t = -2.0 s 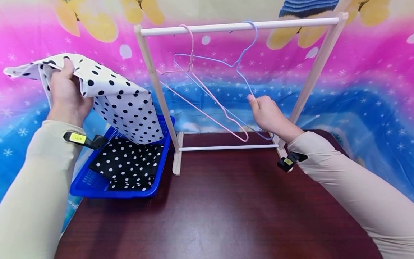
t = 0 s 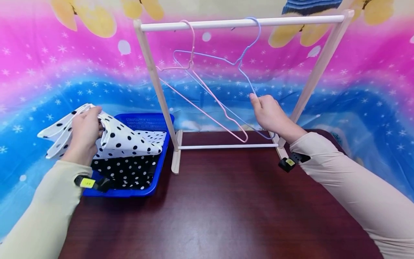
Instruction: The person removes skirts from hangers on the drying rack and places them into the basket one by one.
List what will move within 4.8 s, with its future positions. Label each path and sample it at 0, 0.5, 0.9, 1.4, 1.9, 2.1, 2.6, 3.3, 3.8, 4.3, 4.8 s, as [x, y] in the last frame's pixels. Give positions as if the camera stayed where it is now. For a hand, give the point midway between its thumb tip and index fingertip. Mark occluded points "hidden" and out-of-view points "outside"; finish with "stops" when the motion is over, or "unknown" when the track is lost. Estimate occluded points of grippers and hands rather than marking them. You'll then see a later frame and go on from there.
white skirt with black polka dots: [111, 135] [123, 130] [118, 126] [124, 133] [123, 133] [123, 132] [124, 135] [125, 138] [128, 141] [130, 143] [131, 144]
left hand: [100, 113] [129, 106] [143, 108] [156, 123] [154, 131] [154, 133] [155, 138] [151, 144] [151, 150] [150, 156] [150, 158]

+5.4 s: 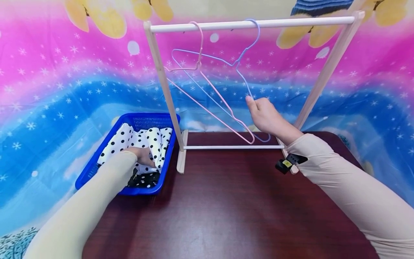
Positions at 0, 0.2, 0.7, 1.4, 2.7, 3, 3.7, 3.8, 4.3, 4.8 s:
light blue wire hanger: [228, 83] [228, 83] [225, 83] [222, 83] [219, 84] [219, 83] [217, 84] [216, 84] [214, 85] [211, 85]
right hand: [254, 106] [253, 106] [251, 107] [248, 107] [244, 107] [244, 107] [241, 107] [241, 108] [240, 108] [236, 108]

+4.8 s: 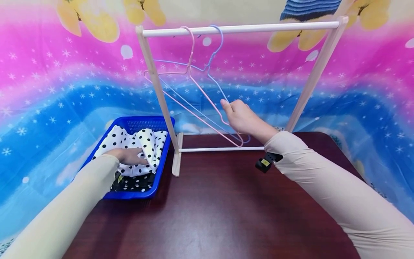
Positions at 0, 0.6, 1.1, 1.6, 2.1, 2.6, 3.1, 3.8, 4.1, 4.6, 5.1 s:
left hand: [149, 156] [147, 156] [147, 156] [146, 153] [145, 152] [143, 150] [143, 148] [146, 144] [150, 144] [159, 145] [165, 145]

